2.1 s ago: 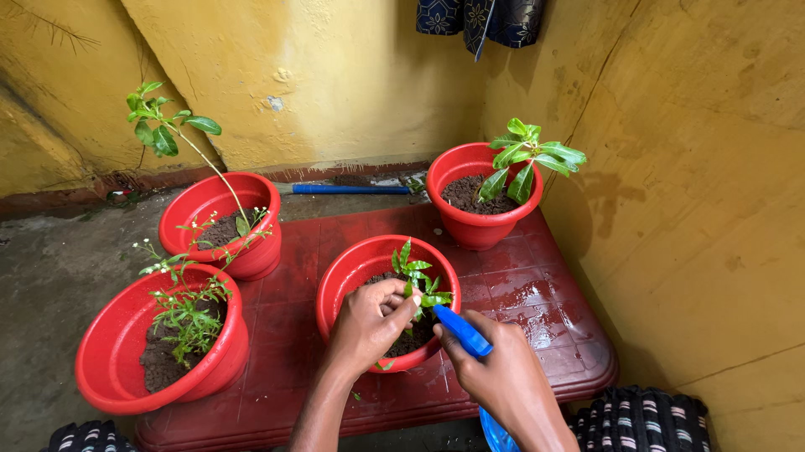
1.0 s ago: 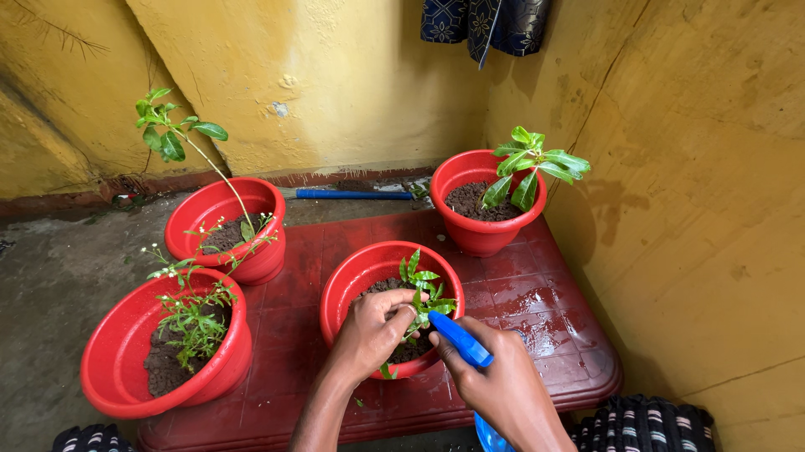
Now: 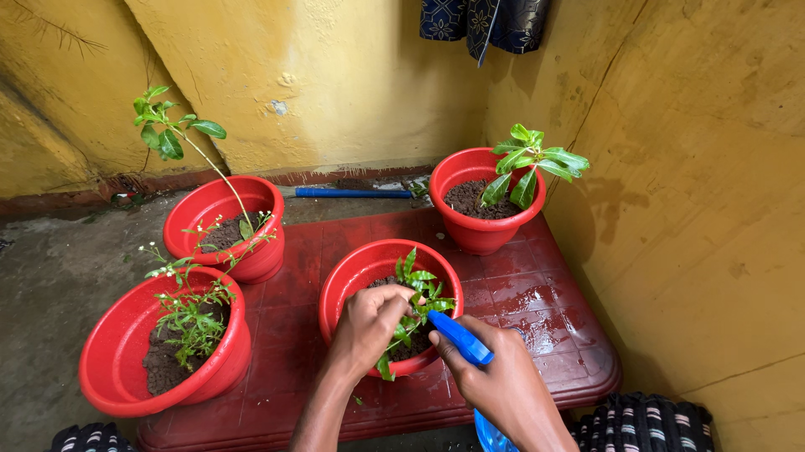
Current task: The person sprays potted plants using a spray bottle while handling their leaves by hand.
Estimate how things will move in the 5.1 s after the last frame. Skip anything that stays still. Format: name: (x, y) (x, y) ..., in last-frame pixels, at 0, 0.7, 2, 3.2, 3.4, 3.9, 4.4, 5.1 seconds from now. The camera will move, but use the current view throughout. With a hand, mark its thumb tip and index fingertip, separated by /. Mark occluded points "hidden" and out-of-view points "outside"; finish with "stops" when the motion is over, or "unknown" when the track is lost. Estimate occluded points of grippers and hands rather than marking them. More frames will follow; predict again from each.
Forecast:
left hand: (403, 297)/(416, 298) (401, 282)/(416, 295) (405, 305)/(409, 309) (410, 318)/(419, 296) (408, 319)/(417, 294) (417, 311)/(405, 289) (403, 284)/(378, 268) (405, 288)/(401, 286)
right hand: (430, 338)/(439, 330) (435, 342)/(435, 338) (441, 330)/(449, 328) (440, 340)/(452, 330) (440, 340)/(451, 325) (440, 338)/(454, 336) (442, 328)/(456, 325) (436, 328)/(443, 328)

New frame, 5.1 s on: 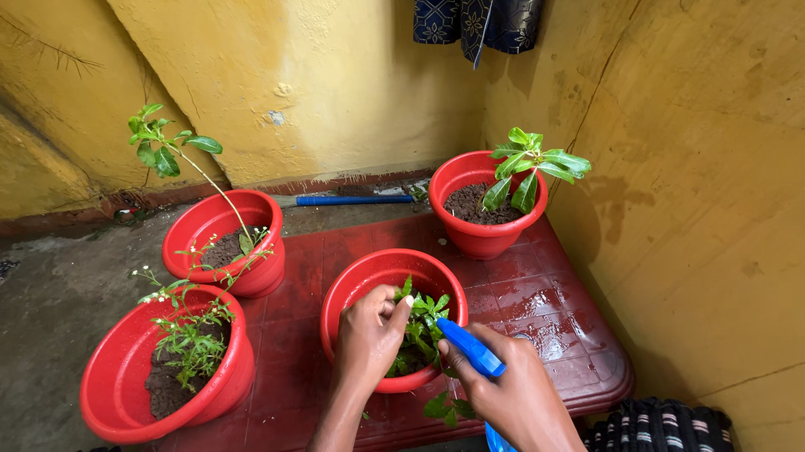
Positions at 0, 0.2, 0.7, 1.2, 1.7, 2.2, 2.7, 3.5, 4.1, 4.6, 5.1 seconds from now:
blue spray bottle: (488, 364) (487, 365) (485, 365) (483, 365) (483, 366) (483, 366) (493, 358) (514, 344) (524, 331) (525, 330) (555, 325)
red pot with small serrated-leaf plant: (394, 320) (394, 320) (394, 320) (394, 320) (394, 320) (394, 320) (394, 320) (381, 312) (335, 245) (337, 225) (340, 230)
left hand: (407, 300)/(403, 297) (409, 304)/(403, 297) (417, 315)/(417, 302) (417, 314)/(415, 301) (414, 296)/(410, 308) (404, 294)/(396, 320) (347, 335)/(321, 327) (382, 354)/(392, 348) (333, 275)/(329, 274) (330, 248)/(336, 250) (459, 290)/(456, 292)
right hand: (438, 342)/(446, 342) (438, 344)/(446, 348) (437, 344)/(446, 345) (438, 348)/(442, 342) (438, 351)/(447, 342) (438, 352)/(448, 344) (448, 340)/(456, 334) (472, 323)/(480, 324) (492, 313)/(497, 306) (491, 310)/(500, 305) (522, 297)/(526, 305)

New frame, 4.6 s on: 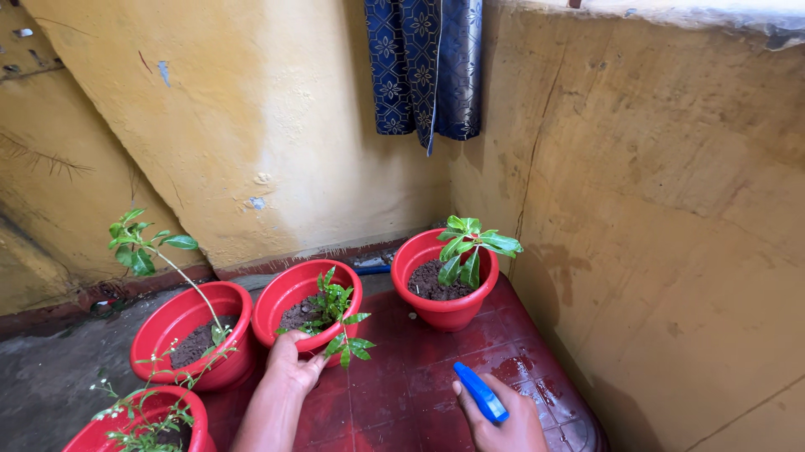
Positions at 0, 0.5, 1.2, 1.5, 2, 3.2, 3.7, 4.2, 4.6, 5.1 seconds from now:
blue spray bottle: (489, 404) (515, 398) (515, 394) (514, 394) (534, 400) outside outside outside outside outside
red pot with broad-leaf plant: (444, 277) (444, 277) (447, 275) (446, 280) (426, 337) (378, 415) stops
left hand: (305, 329)/(312, 330) (431, 365)/(430, 365) (438, 292)/(425, 291) (438, 300)/(443, 299) (421, 365)/(423, 361) outside (417, 432)/(430, 423) outside/(467, 450) outside outside
right hand: (455, 386)/(466, 380) (481, 372)/(488, 378) (485, 375)/(488, 379) (485, 377)/(489, 368) (500, 371)/(509, 366) outside outside outside outside outside

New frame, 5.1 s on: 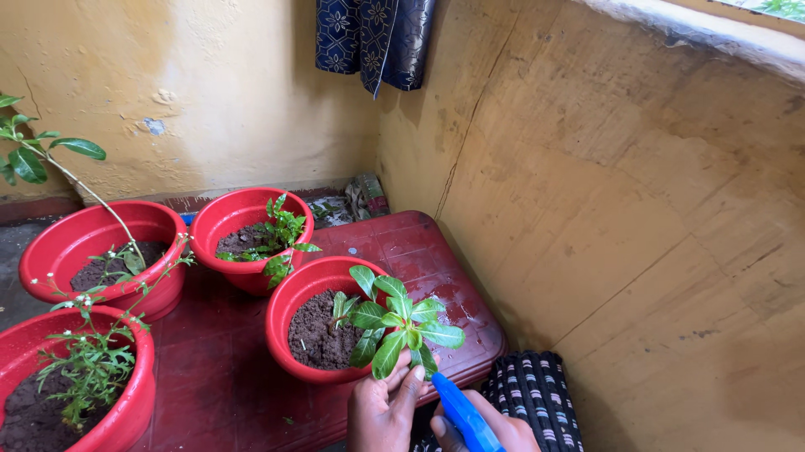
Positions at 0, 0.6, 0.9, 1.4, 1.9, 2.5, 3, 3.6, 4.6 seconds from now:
blue spray bottle: (474, 426) (467, 419) (464, 417) (461, 422) (455, 424) (451, 425) stops
left hand: (418, 370)/(421, 348) (412, 366)/(416, 342) (409, 365)/(410, 343) (398, 362)/(410, 353) (405, 356)/(415, 354) (392, 351)/(409, 346) (404, 372)/(410, 340) (405, 366)/(415, 348) (407, 365)/(411, 342)
right hand: (439, 422)/(441, 393) (434, 412)/(439, 375) (432, 411)/(437, 376) (431, 418)/(433, 382) (427, 422)/(428, 387) (426, 421)/(426, 393) (427, 426)/(428, 402) (429, 421)/(428, 401) (436, 431)/(420, 414)

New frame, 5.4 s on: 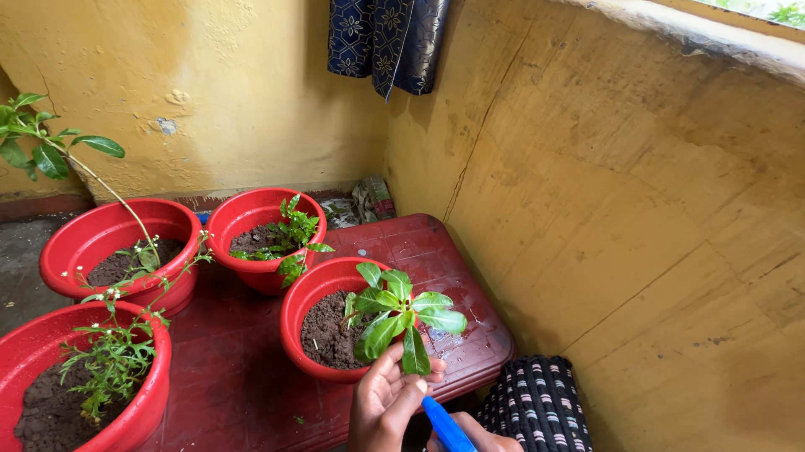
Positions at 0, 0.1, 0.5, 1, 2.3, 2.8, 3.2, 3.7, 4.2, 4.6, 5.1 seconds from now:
blue spray bottle: (454, 434) (452, 435) (452, 436) (452, 438) (446, 445) (450, 445) (443, 445) (442, 445) (444, 451) (473, 441) (498, 338)
left hand: (419, 381)/(424, 345) (419, 370)/(424, 348) (407, 363)/(416, 351) (413, 373)/(409, 333) (409, 362)/(411, 348) (411, 375)/(414, 347) (402, 358)/(407, 351) (411, 371)/(415, 346) (401, 360)/(405, 352) (403, 368)/(409, 353) (341, 343)/(347, 337)
right hand: (437, 439)/(433, 418) (437, 441)/(434, 421) (436, 438)/(435, 420) (437, 438)/(436, 419) (434, 450)/(431, 433) (439, 450)/(437, 429) (438, 451)/(431, 434) (433, 450)/(432, 434) outside/(427, 440) (431, 420)/(431, 399) (455, 286)/(443, 262)

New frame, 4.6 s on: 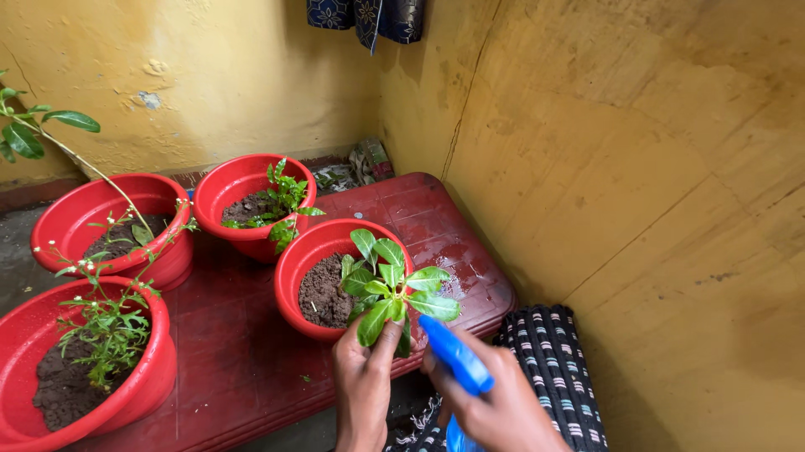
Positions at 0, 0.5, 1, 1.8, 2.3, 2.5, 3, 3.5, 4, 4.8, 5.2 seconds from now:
blue spray bottle: (467, 383) (490, 282) (461, 307) (432, 306) (398, 302) (433, 312) (431, 314) (428, 318) (432, 316) (437, 318) (439, 318)
left hand: (396, 318)/(403, 304) (333, 297)/(340, 291) (309, 290)/(309, 286) (326, 295)/(330, 281) (337, 299)/(342, 285) (334, 290)/(338, 277) (333, 290)/(339, 278) (340, 281)/(345, 271) (350, 281)/(357, 270) (351, 279)/(361, 265) (345, 288)/(352, 261)
right hand: (425, 365)/(425, 346) (442, 232)/(431, 208) (407, 279)/(400, 281) (403, 318)/(394, 318) (383, 319)/(373, 327) (394, 303)/(387, 312) (394, 305)/(370, 288) (391, 315)/(386, 321) (397, 313)/(386, 317) (401, 316)/(373, 301) (402, 314)/(374, 302)

